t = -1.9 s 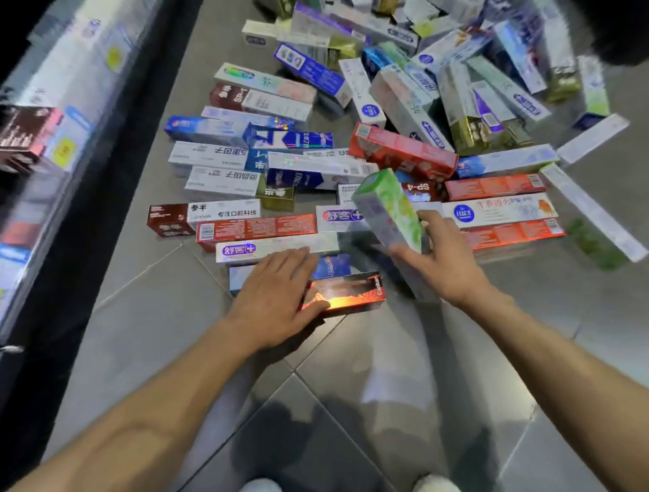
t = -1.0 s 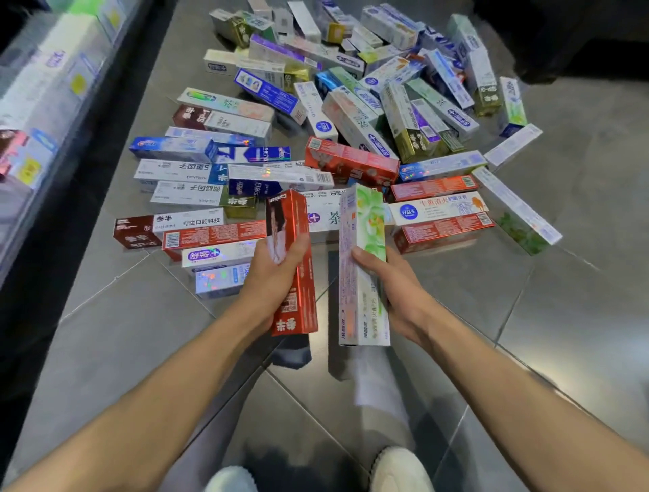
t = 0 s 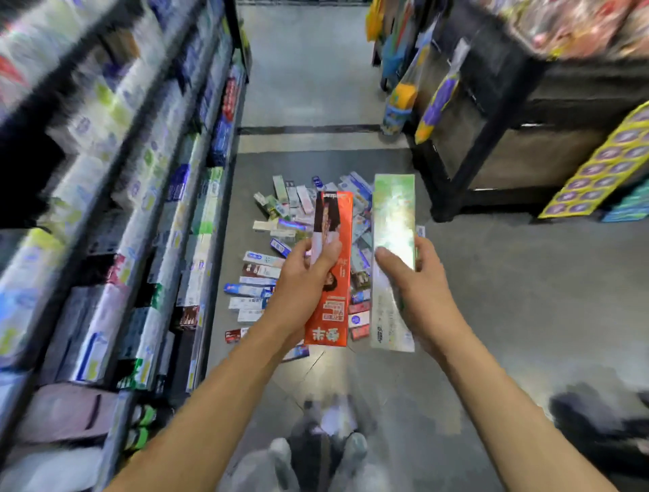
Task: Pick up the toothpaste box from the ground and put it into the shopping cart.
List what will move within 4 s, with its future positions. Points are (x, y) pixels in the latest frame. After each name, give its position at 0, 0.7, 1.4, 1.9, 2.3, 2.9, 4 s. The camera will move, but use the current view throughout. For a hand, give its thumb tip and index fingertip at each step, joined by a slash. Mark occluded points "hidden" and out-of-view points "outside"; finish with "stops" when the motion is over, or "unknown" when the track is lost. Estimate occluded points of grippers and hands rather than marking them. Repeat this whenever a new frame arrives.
red Canban toothpaste box: (330, 269) outside hidden hidden outside outside outside
green and white floral toothpaste box: (393, 262) outside hidden hidden outside outside outside
left hand: (339, 240)/(340, 243) outside unknown
right hand: (375, 250)/(389, 233) outside unknown

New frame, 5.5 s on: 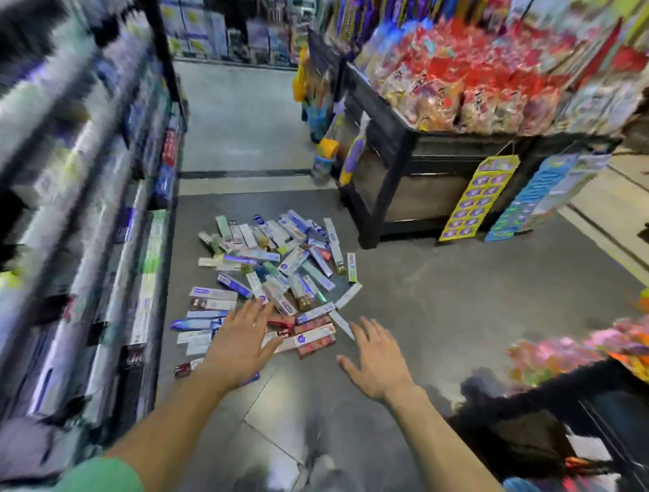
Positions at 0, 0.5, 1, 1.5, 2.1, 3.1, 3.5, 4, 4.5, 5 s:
red Canban toothpaste box: (316, 345) (316, 345) (316, 345) (316, 345) (323, 343) (342, 293) (393, 240) (496, 171) (569, 282) outside
green and white floral toothpaste box: (342, 324) (342, 324) (342, 324) (342, 323) (351, 337) (357, 302) (409, 250) (524, 191) (594, 352) outside
left hand: (281, 333)/(267, 305) (334, 292)/(322, 272) (328, 319)/(323, 308) (324, 328)/(322, 314) (323, 352)/(318, 341) (344, 288)/(342, 290) (397, 235)/(392, 236) (506, 167)/(497, 165) (595, 291)/(579, 288) outside
right hand: (340, 353)/(352, 318) (375, 306)/(383, 293) (346, 335)/(354, 327) (344, 334)/(350, 324) (348, 342)/(349, 343) (355, 299)/(357, 301) (407, 247)/(409, 249) (521, 188)/(518, 191) (566, 324)/(580, 338) outside

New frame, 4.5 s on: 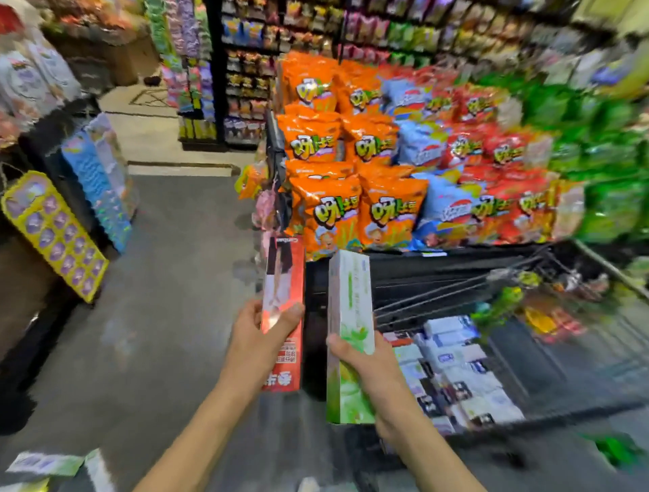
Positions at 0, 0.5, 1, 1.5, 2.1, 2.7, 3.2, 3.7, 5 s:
red Canban toothpaste box: (283, 312) (422, 326) (454, 324) (417, 386) (403, 385) (403, 385) (403, 385) (403, 385) hidden
green and white floral toothpaste box: (351, 337) (504, 370) (510, 335) (458, 351) (413, 367) (394, 372) (395, 370) (395, 370) hidden
left hand: (304, 305)/(287, 303) (434, 343)/(420, 322) (453, 347)/(450, 335) (410, 414)/(408, 390) (406, 371)/(390, 357) (391, 364)/(372, 343) (394, 363)/(375, 343) (388, 359)/(367, 342) outside
right hand: (323, 343)/(332, 333) (487, 369)/(483, 364) (505, 347)/(503, 335) (466, 370)/(463, 356) (433, 379)/(422, 360) (409, 382)/(395, 361) (399, 379)/(392, 358) (391, 359)/(387, 343) outside

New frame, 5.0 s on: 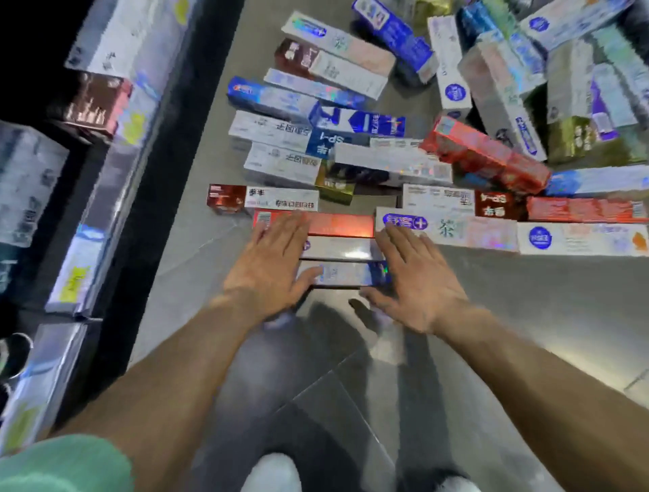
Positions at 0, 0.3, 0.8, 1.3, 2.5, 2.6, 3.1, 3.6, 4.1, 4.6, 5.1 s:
white toothpaste box with purple logo: (337, 249) (337, 249) (350, 253) (276, 235) (564, 11) hidden hidden hidden hidden hidden hidden
light blue toothpaste box: (340, 274) (340, 274) (340, 274) (335, 286) outside outside hidden hidden hidden hidden hidden
left hand: (322, 264)/(305, 215) (324, 245)/(322, 192) (340, 265)/(341, 228) (276, 238)/(260, 227) (647, 67)/(517, 19) unknown
right hand: (363, 285)/(378, 230) (365, 263)/(372, 204) (404, 277)/(410, 215) (360, 274)/(370, 238) (605, 110)/(603, 107) outside unknown

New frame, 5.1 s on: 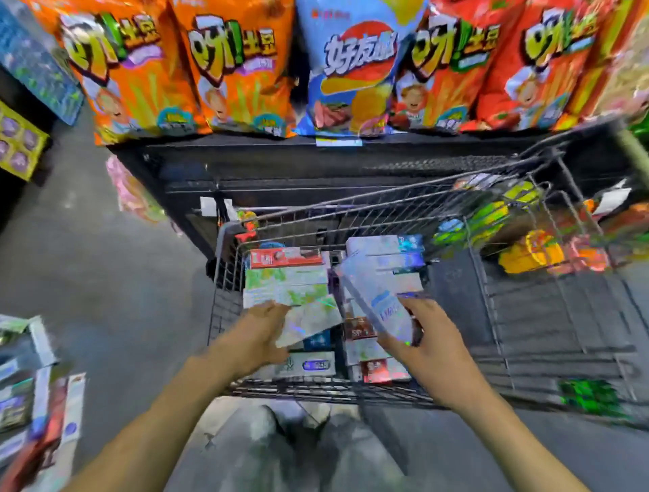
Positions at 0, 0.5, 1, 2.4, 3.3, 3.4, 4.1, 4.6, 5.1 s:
white toothpaste box with purple logo: (299, 323) (299, 337) (294, 335) (282, 336) (282, 336) (282, 336) hidden hidden hidden
light blue toothpaste box: (377, 302) (343, 307) (333, 319) (279, 365) (279, 368) (280, 370) hidden hidden hidden
left hand: (285, 353)/(288, 318) (270, 366)/(283, 327) (281, 347)/(288, 313) (241, 342)/(234, 313) (245, 344)/(234, 314) (247, 345)/(236, 315) outside outside outside
right hand: (379, 339)/(385, 310) (350, 332)/(349, 312) (341, 340)/(339, 317) (299, 382)/(297, 357) (297, 356)/(300, 343) (307, 354)/(308, 336) outside outside outside

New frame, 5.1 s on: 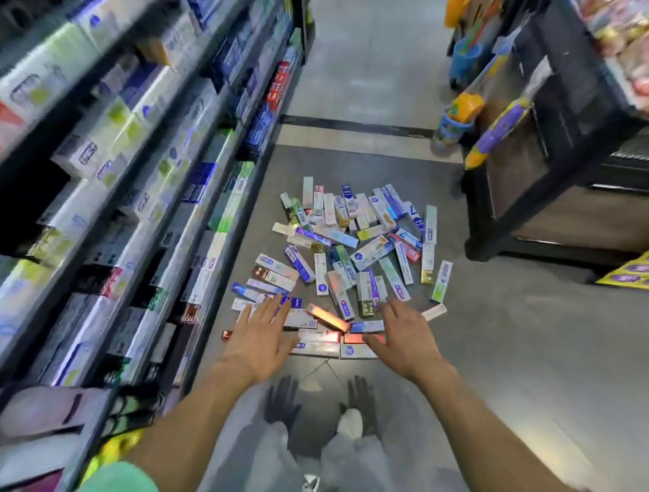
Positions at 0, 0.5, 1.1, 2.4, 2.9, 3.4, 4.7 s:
dark blue and white Crest toothpaste box: (299, 320) (299, 320) (299, 320) (296, 295) (302, 284) (344, 219) outside
red Canban toothpaste box: (328, 318) (328, 318) (328, 318) (330, 293) (337, 289) (404, 239) hidden
left hand: (298, 331)/(286, 295) (299, 324)/(293, 307) (304, 304)/(300, 286) (301, 285)/(298, 290) (306, 274)/(301, 281) (362, 198)/(339, 208) unknown
right hand: (362, 333)/(378, 300) (326, 332)/(335, 319) (318, 308)/(326, 291) (326, 289)/(327, 292) (334, 282)/(339, 282) (399, 216)/(400, 226) unknown

